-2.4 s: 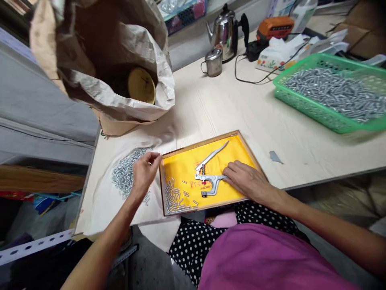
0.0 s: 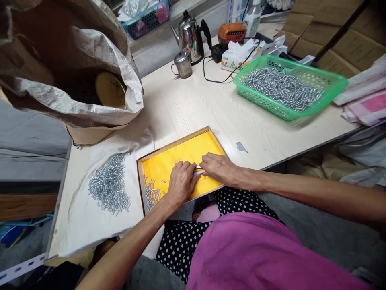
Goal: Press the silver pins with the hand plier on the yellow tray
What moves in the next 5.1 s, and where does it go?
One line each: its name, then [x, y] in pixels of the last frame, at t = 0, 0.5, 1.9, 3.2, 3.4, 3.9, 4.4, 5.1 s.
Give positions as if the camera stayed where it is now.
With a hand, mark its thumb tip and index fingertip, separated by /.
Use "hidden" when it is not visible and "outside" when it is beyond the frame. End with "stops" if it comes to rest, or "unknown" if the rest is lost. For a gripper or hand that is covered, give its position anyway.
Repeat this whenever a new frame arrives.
silver hand plier: [198, 169] [188, 178] [187, 172] [188, 172] [188, 172] [188, 172] [188, 173] [190, 176]
small silver pin: hidden hidden hidden [181, 183] [182, 183] [182, 185] [183, 186] [186, 189]
left hand: [199, 175]/[197, 168] [182, 183]/[175, 190] [120, 166]/[121, 169] [183, 179]/[179, 185] [186, 179]/[180, 185] [189, 181]/[180, 190] [191, 186]/[180, 194] [190, 189]/[184, 196]
right hand: [204, 170]/[204, 170] [204, 180]/[198, 166] [202, 172]/[202, 174] [201, 169]/[204, 171] [203, 169]/[203, 170] [202, 169]/[203, 171] [204, 171]/[204, 173] [190, 151]/[192, 151]

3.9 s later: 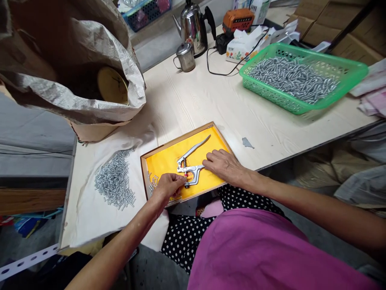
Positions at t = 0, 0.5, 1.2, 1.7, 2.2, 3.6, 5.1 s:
left hand: [193, 176]/[184, 186] [195, 181]/[184, 189] [195, 184]/[188, 192] [194, 185]/[189, 192] [201, 175]/[194, 163] [188, 173]/[181, 184] [123, 165]/[120, 168]
right hand: [207, 165]/[208, 167] [208, 167]/[208, 168] [194, 146]/[195, 146] [209, 172]/[197, 149] [207, 169]/[205, 158] [207, 171]/[209, 165] [206, 169]/[208, 168]

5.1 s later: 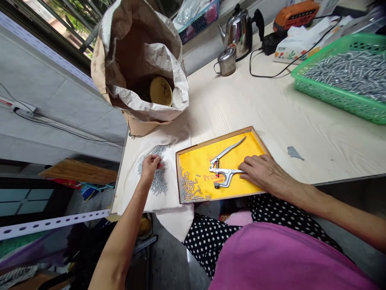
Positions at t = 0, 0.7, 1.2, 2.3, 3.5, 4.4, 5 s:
silver hand plier: [225, 170] [225, 170] [225, 170] [225, 169] [225, 168] [237, 166] [225, 172]
small silver pin: [161, 159] [158, 174] [204, 176] [219, 178] [218, 179] hidden hidden
left hand: [162, 156]/[160, 158] [163, 174]/[160, 172] [207, 178]/[202, 175] [224, 176]/[216, 182] [225, 177]/[217, 183] [239, 171]/[236, 167] [220, 181]/[214, 188]
right hand: [241, 172]/[242, 172] [159, 177]/[159, 175] [237, 172]/[236, 168] [246, 170]/[245, 174] [240, 174]/[237, 155] [245, 166]/[246, 168] [241, 173]/[242, 173]

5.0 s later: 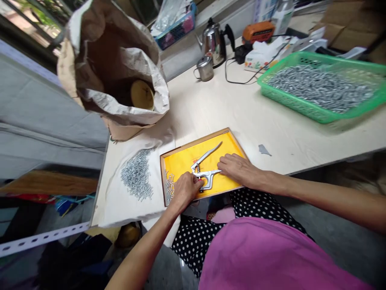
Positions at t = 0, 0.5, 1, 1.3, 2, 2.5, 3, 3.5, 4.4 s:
silver hand plier: [206, 172] [204, 173] [204, 173] [204, 173] [204, 172] [205, 172] [205, 173] [206, 172] [218, 168]
left hand: [202, 182]/[197, 189] [151, 173]/[150, 178] [148, 174]/[150, 176] [149, 176]/[151, 176] [206, 177]/[199, 183] [206, 180]/[198, 187] [206, 183]/[198, 190] [205, 182]/[197, 191] [218, 172]/[217, 166]
right hand: [220, 173]/[222, 172] [218, 172]/[222, 174] [218, 172]/[222, 173] [219, 171]/[221, 173] [220, 170]/[220, 171] [220, 170]/[220, 172] [219, 173]/[220, 171] [220, 173]/[214, 156] [222, 168]/[223, 168]

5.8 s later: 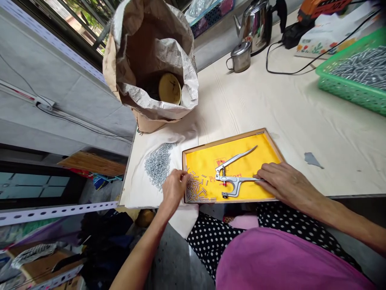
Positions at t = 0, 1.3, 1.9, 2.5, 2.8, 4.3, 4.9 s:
silver hand plier: [232, 178] [232, 178] [233, 168] [234, 168] [235, 169] [236, 174] [234, 175]
small silver pin: hidden [185, 167] [229, 179] [230, 180] [229, 181] [231, 186] [232, 188]
left hand: [187, 175]/[187, 175] [186, 168]/[184, 169] [233, 177]/[227, 182] [234, 178]/[226, 186] [230, 179]/[227, 186] [237, 184]/[229, 190] [237, 188]/[229, 194]
right hand: [256, 180]/[259, 182] [256, 179]/[259, 181] [256, 163]/[257, 166] [257, 163]/[256, 167] [257, 165]/[258, 169] [254, 176]/[253, 178] [251, 171]/[250, 174]

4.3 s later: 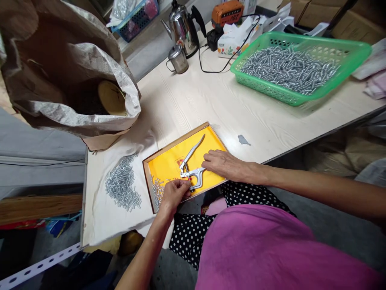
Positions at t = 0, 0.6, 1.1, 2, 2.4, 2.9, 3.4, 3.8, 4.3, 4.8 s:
silver hand plier: [194, 171] [193, 172] [192, 172] [194, 169] [203, 165] [189, 164] [193, 175] [196, 171] stops
left hand: [194, 181]/[190, 188] [194, 184]/[191, 192] [194, 183]/[192, 191] [196, 177]/[192, 174] [203, 168]/[204, 165] [208, 174]/[211, 174] [191, 184]/[185, 194] [173, 192]/[174, 193] [127, 181]/[129, 183] [129, 182]/[131, 184]
right hand: [208, 168]/[208, 170] [204, 165]/[206, 167] [204, 165]/[207, 168] [205, 167]/[202, 154] [206, 167]/[207, 163] [201, 146]/[203, 147] [205, 177]/[207, 174] [206, 169]/[210, 169] stops

